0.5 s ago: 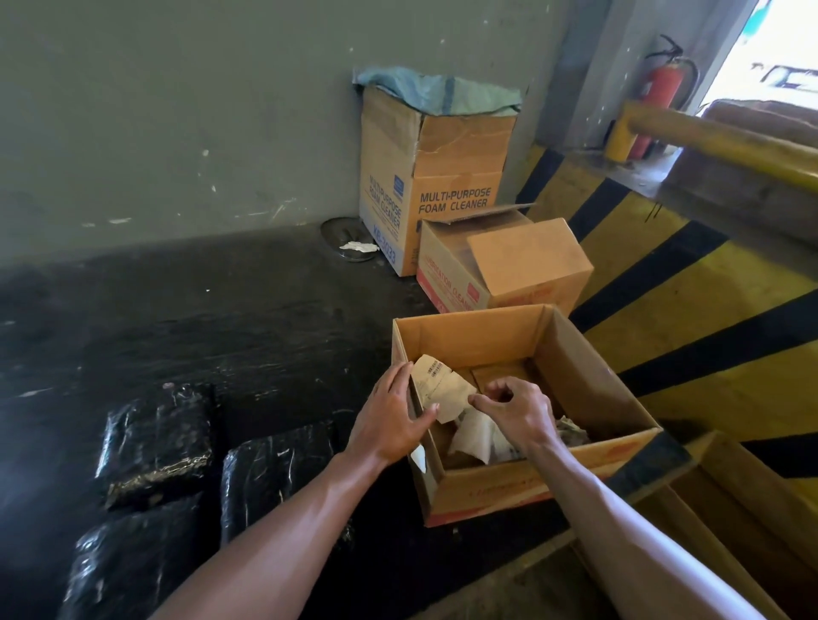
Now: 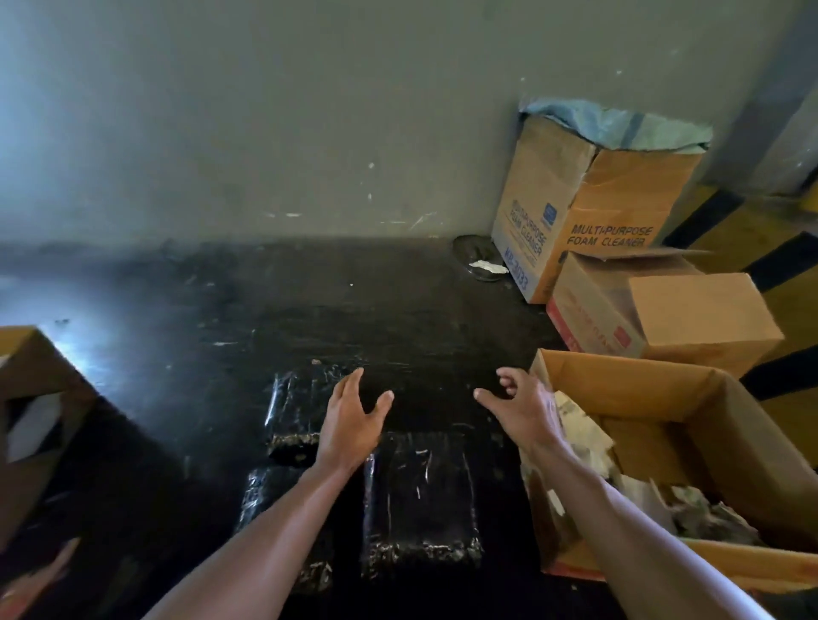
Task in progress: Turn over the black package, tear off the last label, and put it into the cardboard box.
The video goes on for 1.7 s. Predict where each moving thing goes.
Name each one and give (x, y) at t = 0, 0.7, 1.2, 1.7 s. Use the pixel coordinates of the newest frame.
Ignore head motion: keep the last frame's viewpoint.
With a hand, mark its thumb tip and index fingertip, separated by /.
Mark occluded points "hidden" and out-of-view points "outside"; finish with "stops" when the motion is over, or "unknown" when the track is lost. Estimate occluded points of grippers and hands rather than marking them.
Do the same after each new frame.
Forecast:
black plastic-wrapped package: (304, 409) (308, 401) (306, 403) (281, 468)
left hand: (389, 390)/(358, 366) (287, 409)/(276, 389) (286, 412)/(269, 383) (258, 486)/(230, 442)
right hand: (477, 388)/(498, 369) (312, 406)/(351, 383) (308, 408)/(351, 386) (285, 478)/(342, 441)

